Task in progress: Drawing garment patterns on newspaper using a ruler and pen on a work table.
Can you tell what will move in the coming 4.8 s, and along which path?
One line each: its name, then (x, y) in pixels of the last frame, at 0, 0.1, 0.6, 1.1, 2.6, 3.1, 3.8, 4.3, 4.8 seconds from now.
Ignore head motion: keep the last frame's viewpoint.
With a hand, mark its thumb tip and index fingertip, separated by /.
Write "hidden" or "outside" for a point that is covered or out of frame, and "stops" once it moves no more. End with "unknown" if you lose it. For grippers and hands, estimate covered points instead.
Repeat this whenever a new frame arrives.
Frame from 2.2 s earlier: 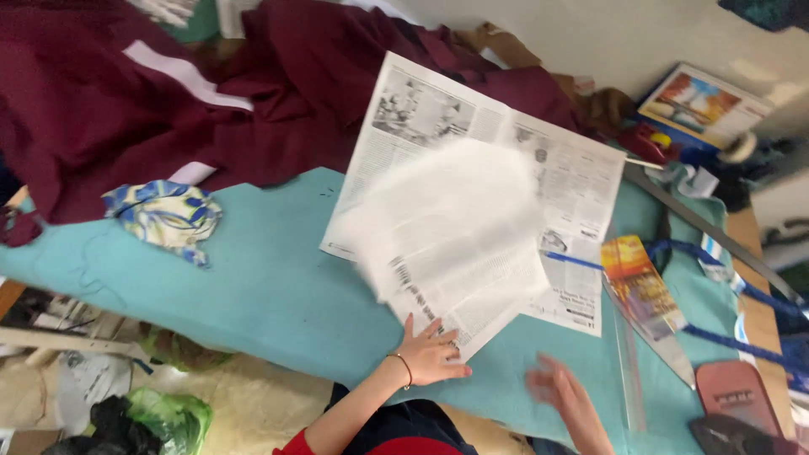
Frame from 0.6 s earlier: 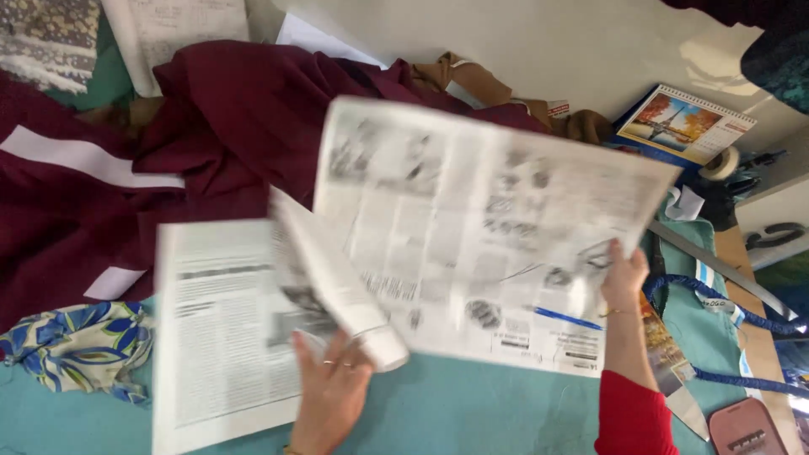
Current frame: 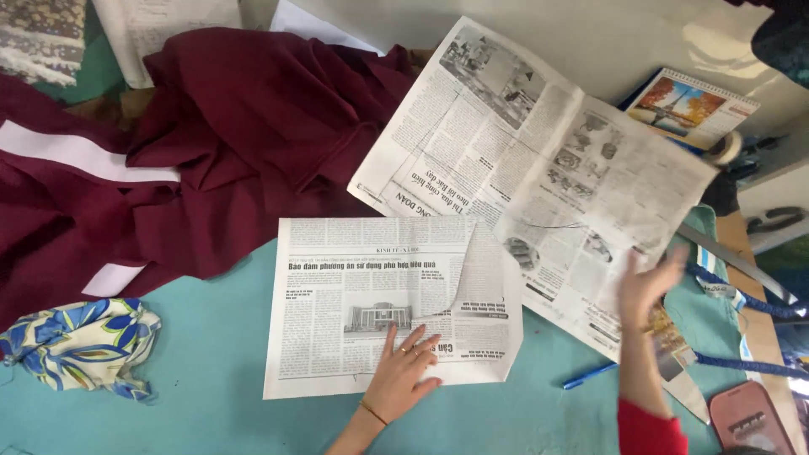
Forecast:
newspaper sheet with cut edge: (394, 306) (393, 308) (387, 308) (424, 306) (505, 345) (553, 350) (486, 208) (412, 245) (411, 302)
newspaper sheet with drawn pattern: (531, 190) (547, 232) stops
left hand: (443, 384)/(433, 374) (431, 379)/(430, 360) (386, 393)/(370, 354) (393, 384)/(390, 354) (391, 369)/(396, 354) (423, 391)/(422, 364) (175, 68)/(213, 88) (249, 348)/(273, 349) (236, 407)/(234, 381)
right hand: (637, 253)/(677, 249) (579, 279)/(610, 262) (487, 372)/(528, 348) (528, 359)/(527, 360) (512, 383)/(510, 376) (602, 419)/(594, 414) (777, 274)/(752, 271) (604, 271)/(597, 278) (575, 332)/(581, 313)

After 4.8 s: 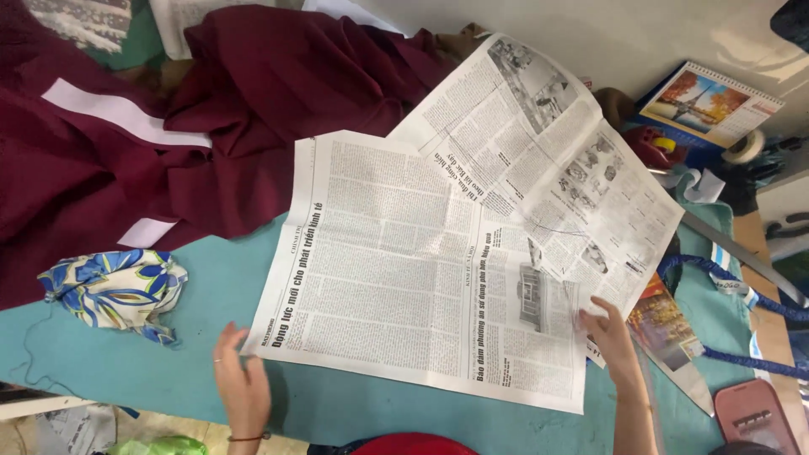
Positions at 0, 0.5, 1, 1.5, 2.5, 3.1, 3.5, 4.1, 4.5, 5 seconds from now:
newspaper sheet with cut edge: (423, 278) (437, 287) (433, 294) (446, 274) (458, 252) (440, 276) (413, 284) (407, 286) (401, 281) (401, 281)
blue pen: (617, 357) (617, 357) (617, 357) (617, 357) (617, 357) (617, 357) (617, 357) (627, 383) (680, 405) (730, 427)
clear ruler with red markings: (653, 391) (653, 391) (653, 391) (653, 391) (653, 391) (653, 391) (653, 391) (653, 391) (653, 391) (683, 386)
left hand: (254, 357)/(254, 333) (270, 336)/(264, 327) (252, 334)/(255, 318) (263, 327)/(271, 310) (276, 307)/(289, 269) (276, 312)/(283, 281) (267, 361)/(254, 348) (477, 426)/(497, 386) (442, 394)/(485, 383) (469, 421)/(473, 374)
right hand: (585, 314)/(592, 298) (626, 393)/(611, 365) (598, 407)/(597, 406) (617, 367)/(610, 366) (603, 363)/(598, 359) (645, 374)/(647, 371) (592, 379)/(603, 370) (598, 383)/(586, 358) (637, 399)/(634, 380) (662, 394)/(674, 412)

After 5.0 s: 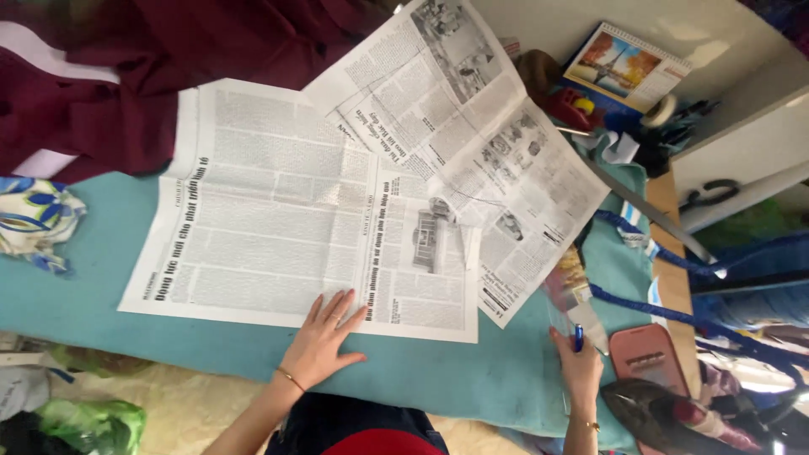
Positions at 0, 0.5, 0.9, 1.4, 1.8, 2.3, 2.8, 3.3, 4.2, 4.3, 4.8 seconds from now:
newspaper sheet with cut edge: (310, 221) (310, 221) (310, 221) (310, 221) (310, 221) (310, 221) (315, 233) (331, 234) (319, 218) stops
blue pen: (578, 337) (590, 370) (602, 402) (342, 293) (278, 310) (191, 293) (439, 344) (469, 358) (382, 326) (383, 328) (386, 333)
clear ruler with red markings: (562, 316) (670, 363) (595, 244) (236, 294) (175, 271) (75, 87) (180, 290) (219, 287) (249, 303) (251, 300) (260, 300)
left hand: (366, 352)/(368, 306) (368, 329)/(368, 290) (373, 344)/(379, 300) (265, 365)/(271, 331) (177, 314)/(204, 294) (30, 189)/(31, 220) (206, 291)/(177, 289) (248, 294)/(226, 286) (274, 307)/(275, 292) (273, 305)/(273, 293) (286, 305)/(286, 292)
right hand: (554, 331)/(566, 349) (633, 408)/(655, 429) (570, 377)/(600, 366) (354, 312)/(354, 289) (317, 325)/(322, 300) (268, 305)/(274, 275) (449, 323)/(481, 327) (492, 340)/(498, 351) (422, 320)/(430, 318) (423, 321)/(430, 320) (430, 328)/(433, 324)

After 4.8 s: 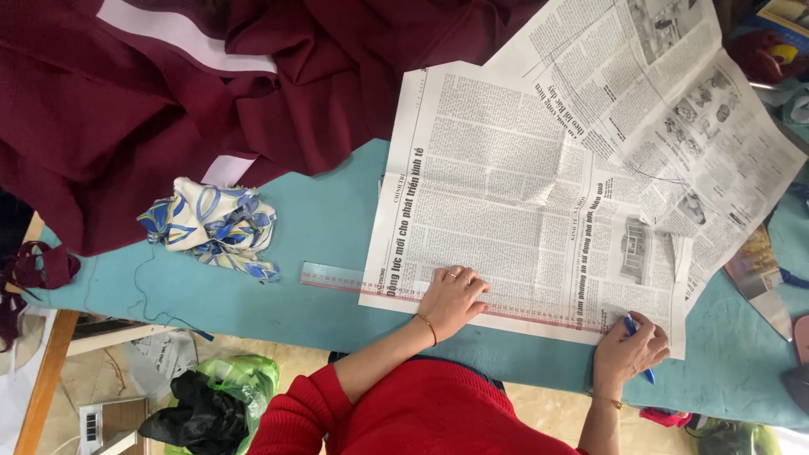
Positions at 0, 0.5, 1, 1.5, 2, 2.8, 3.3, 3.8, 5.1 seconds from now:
blue pen: (640, 348) (640, 348) (646, 348) (701, 373) (693, 356) (674, 365) (669, 359) (653, 362) (569, 340)
left hand: (485, 304)/(482, 291) (485, 303)/(483, 292) (486, 304)/(487, 293) (535, 332)/(546, 323) (588, 348)/(611, 327) (592, 349)/(616, 325) (591, 349)/(615, 324) (567, 373)/(582, 348) (510, 346)/(520, 316)
right hand: (628, 323)/(629, 318) (628, 323)/(630, 319) (635, 324)/(640, 318) (739, 382)/(707, 353) (686, 336)/(684, 341) (654, 337)/(655, 347) (648, 336)/(650, 347) (631, 334)/(628, 343) (544, 321)/(550, 331)

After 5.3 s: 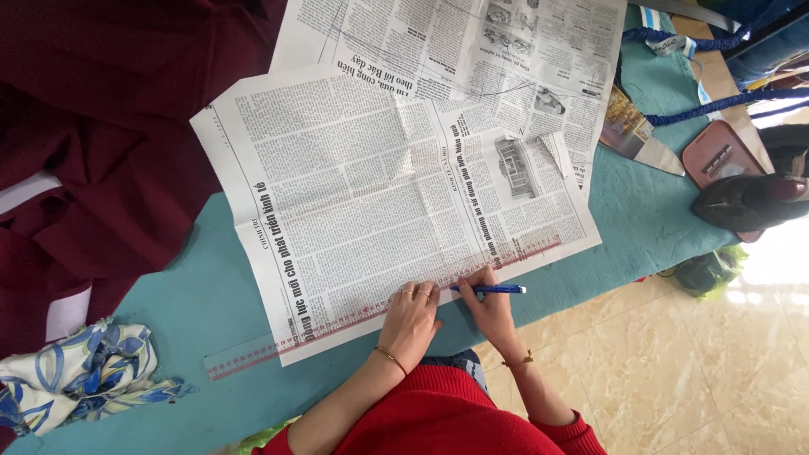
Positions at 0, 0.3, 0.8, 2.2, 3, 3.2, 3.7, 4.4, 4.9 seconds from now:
newspaper sheet with cut edge: (394, 202) (394, 202) (394, 202) (394, 202) (394, 202) (394, 202) (397, 209) (406, 240) (406, 244)
blue pen: (489, 288) (486, 283) (410, 316) (410, 319) (411, 216) (396, 184) (382, 198) (389, 245) (374, 222)
clear ruler with red markings: (388, 305) (388, 304) (388, 304) (390, 302) (364, 231) (360, 192) (359, 195) (361, 238) (350, 215)
left hand: (441, 324)/(436, 291) (439, 325)/(435, 292) (359, 352)/(342, 324) (363, 356)/(342, 327) (381, 332)/(380, 300) (354, 332)/(379, 310) (307, 338)/(279, 312) (283, 356)/(246, 339) (259, 316)/(232, 296)
right hand: (461, 283)/(470, 289) (459, 282)/(469, 288) (384, 319)/(388, 321) (381, 318)/(378, 317) (387, 232)/(397, 211) (371, 196)/(382, 179) (365, 200)/(369, 191) (370, 246)/(372, 237) (357, 221)/(357, 219)

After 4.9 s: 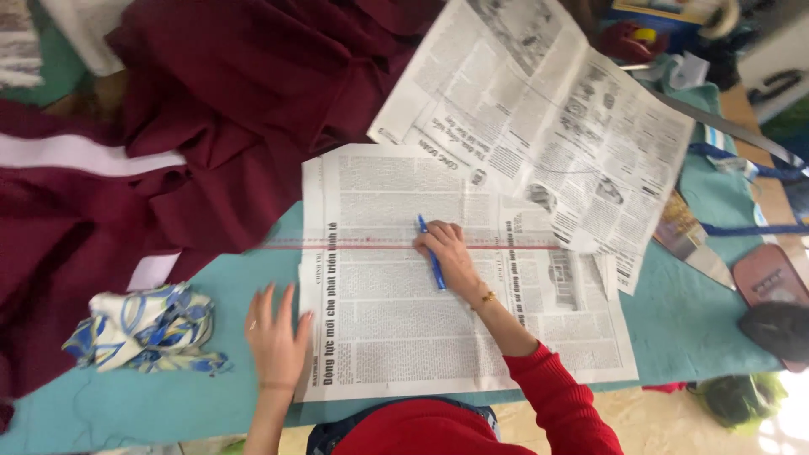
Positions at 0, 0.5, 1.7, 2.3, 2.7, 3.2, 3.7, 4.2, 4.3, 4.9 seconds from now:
blue pen: (431, 253) (435, 257) (440, 262) (441, 274) (438, 273) (437, 273) (450, 270) (623, 299) (622, 286) (613, 266)
clear ruler with red markings: (411, 241) (401, 244) (418, 250) (415, 263) stops
left hand: (309, 311)/(292, 287) (262, 244)/(243, 226) (274, 251)/(257, 237) (273, 263)/(255, 249) (275, 263)/(255, 253) (274, 263)/(252, 252) (277, 264)/(250, 251) (395, 263)/(389, 249) (476, 279)/(484, 263) (571, 285)/(576, 264)
right hand: (416, 248)/(416, 246) (421, 248)/(420, 248) (421, 255)/(426, 253) (420, 267)/(426, 264) (416, 268)/(422, 260) (416, 269)/(422, 261) (433, 264)/(436, 253) (609, 284)/(605, 277) (605, 275)/(603, 272) (598, 259)/(595, 258)

